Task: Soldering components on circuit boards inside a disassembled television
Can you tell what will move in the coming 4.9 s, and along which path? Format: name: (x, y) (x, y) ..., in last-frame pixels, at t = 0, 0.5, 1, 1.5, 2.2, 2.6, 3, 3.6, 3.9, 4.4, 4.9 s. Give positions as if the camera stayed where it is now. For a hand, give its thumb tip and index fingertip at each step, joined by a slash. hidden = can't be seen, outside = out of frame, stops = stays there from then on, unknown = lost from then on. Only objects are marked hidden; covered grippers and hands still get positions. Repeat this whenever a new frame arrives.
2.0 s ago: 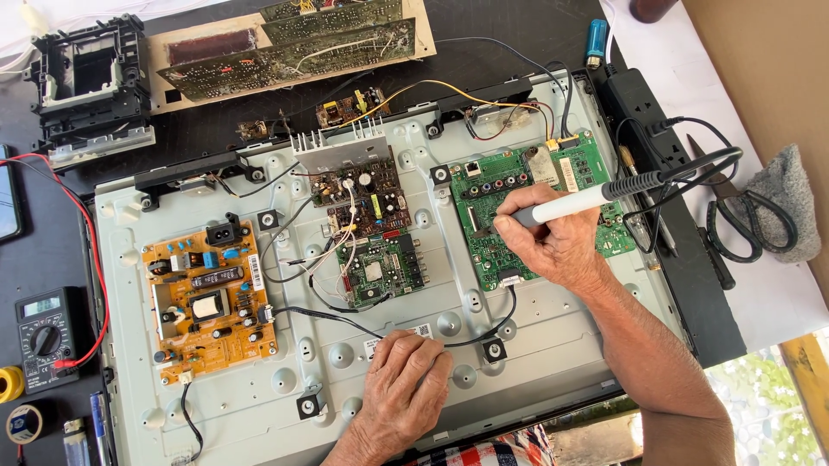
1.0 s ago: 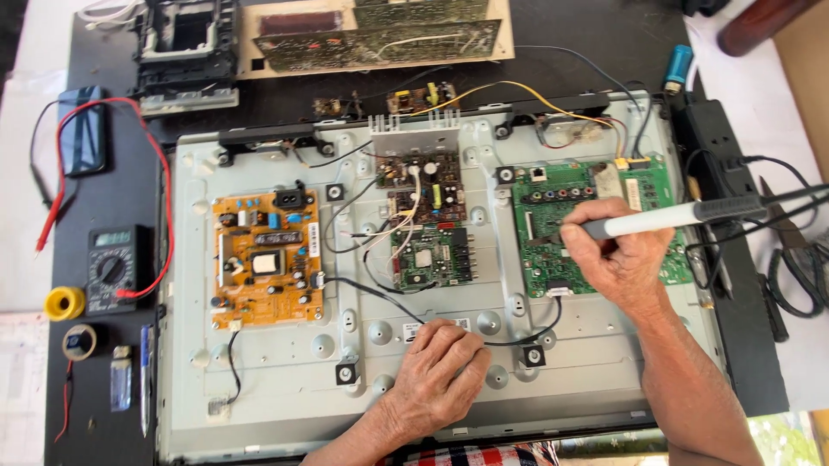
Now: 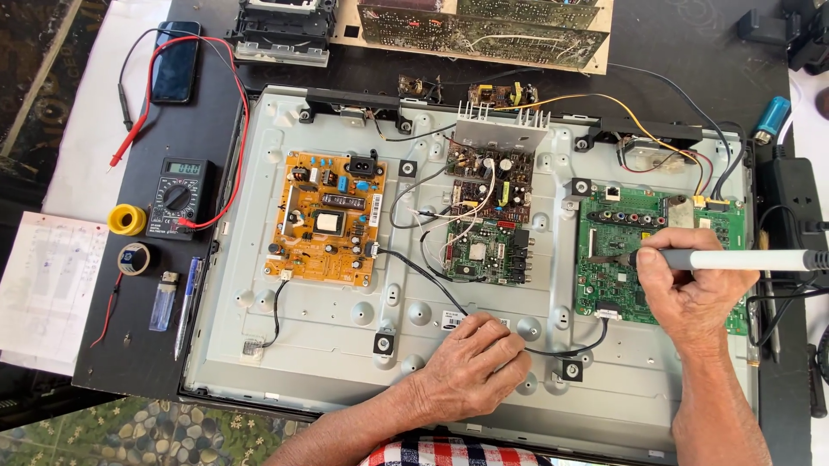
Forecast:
white and grey soldering iron: (716, 260) (717, 260) (785, 258) outside outside outside (745, 245) (660, 163) (666, 158) (654, 171) (654, 171)
left hand: (520, 359)/(521, 359) (519, 357)/(523, 358) (518, 362)/(524, 360) (489, 365)/(500, 362) (414, 298)/(413, 289) (400, 232)/(398, 223) (375, 202)/(374, 197) (421, 172)/(416, 160) (444, 143)/(428, 141) (449, 142)/(443, 141) (453, 141)/(450, 133)
right hand: (649, 247)/(651, 244) (646, 247)/(650, 242) (723, 236)/(720, 210) outside/(821, 205) outside/(821, 190) outside/(828, 195) (715, 240)/(681, 212) (643, 146)/(595, 118) (601, 161)/(600, 133) (589, 165)/(596, 141) (587, 164)/(593, 145)

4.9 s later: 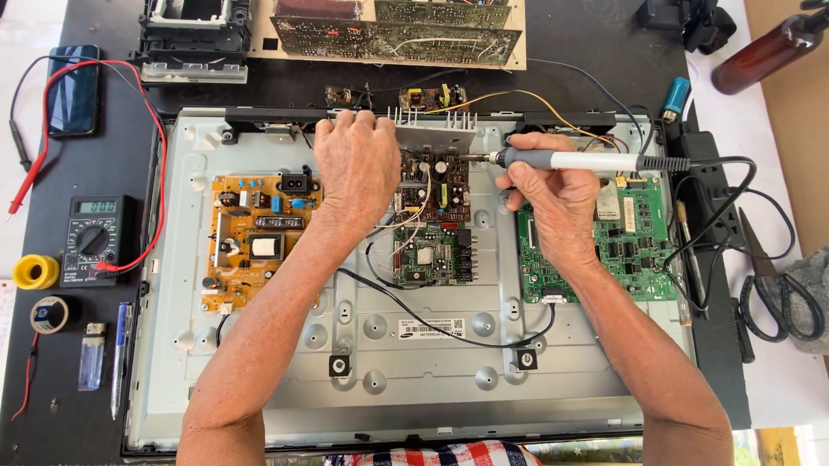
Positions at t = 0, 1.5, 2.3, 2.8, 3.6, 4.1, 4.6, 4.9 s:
white and grey soldering iron: (573, 160) (576, 192) (587, 196) (587, 197) (573, 202) stops
left hand: (387, 147)/(383, 139) (436, 155)/(432, 149) (433, 165)/(441, 150) (426, 151)/(428, 144) (436, 155)/(427, 152) (411, 150)/(410, 150) (411, 163)/(408, 165) (411, 168)/(405, 168)
right hand: (512, 160)/(516, 141) (520, 184)/(526, 169) (524, 189)/(529, 178) (527, 188)/(531, 178) (519, 188)/(525, 177) stops

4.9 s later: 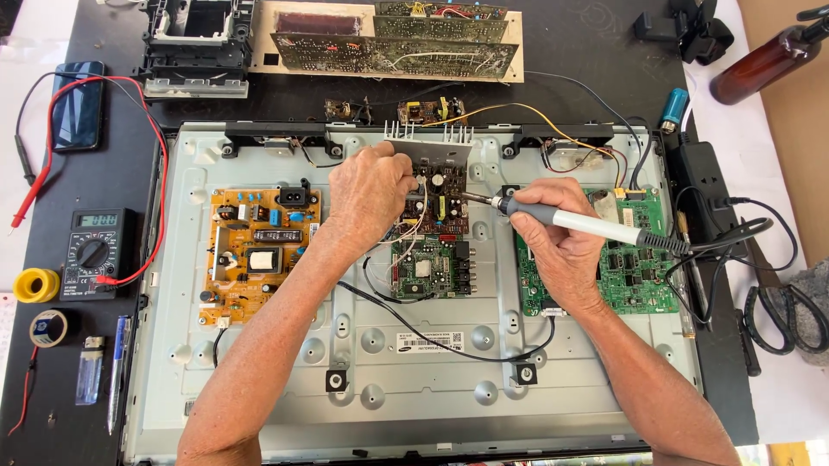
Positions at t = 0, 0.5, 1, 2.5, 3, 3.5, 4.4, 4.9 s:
white and grey soldering iron: (571, 220) (581, 219) (594, 213) (583, 231) (610, 217) (554, 219) (591, 223) (595, 223)
left hand: (409, 182)/(402, 182) (399, 180)/(403, 170) (425, 226)/(425, 211) (427, 301)/(414, 273) (413, 305)/(399, 265) (335, 270)/(331, 257) (414, 265)/(417, 235) (414, 276)/(429, 247)
right hand: (516, 208)/(523, 196) (524, 211)/(529, 203) (535, 212)/(539, 201) (515, 237)/(528, 230) (535, 226)/(545, 216) (486, 234)/(495, 217) (524, 234)/(533, 219) (530, 237)/(539, 217)

